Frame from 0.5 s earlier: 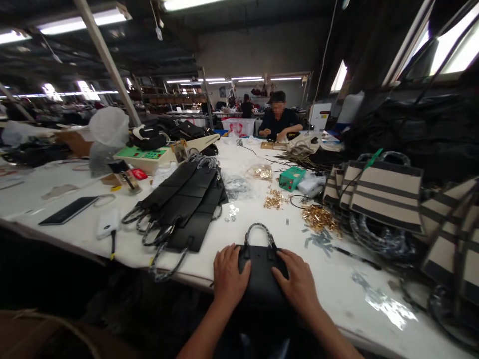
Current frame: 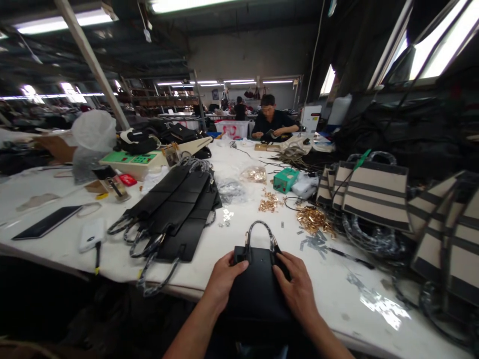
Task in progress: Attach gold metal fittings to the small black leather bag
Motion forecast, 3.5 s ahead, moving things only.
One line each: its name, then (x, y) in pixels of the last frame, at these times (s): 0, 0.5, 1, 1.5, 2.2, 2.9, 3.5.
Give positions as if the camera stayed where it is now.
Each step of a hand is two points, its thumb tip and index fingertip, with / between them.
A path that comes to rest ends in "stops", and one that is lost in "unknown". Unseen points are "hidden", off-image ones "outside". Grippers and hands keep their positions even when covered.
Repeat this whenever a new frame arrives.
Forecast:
small black leather bag with handle: (258, 287) (261, 275) (261, 268) (264, 282) (269, 288) (266, 288) (260, 272)
small gold metal fitting: hidden hidden hidden (255, 235) (253, 244) (250, 242) hidden
left hand: (249, 263)/(247, 253) (251, 245)/(251, 246) (248, 244)/(248, 243) (245, 248)/(241, 236) (252, 247)/(252, 246) (250, 246)/(250, 245) (250, 250)/(250, 252)
right hand: (277, 268)/(276, 255) (281, 218)/(281, 221) (273, 211)/(274, 212) (258, 238)/(254, 237) (257, 242)/(252, 243) (255, 243)/(252, 246) (252, 253)/(249, 254)

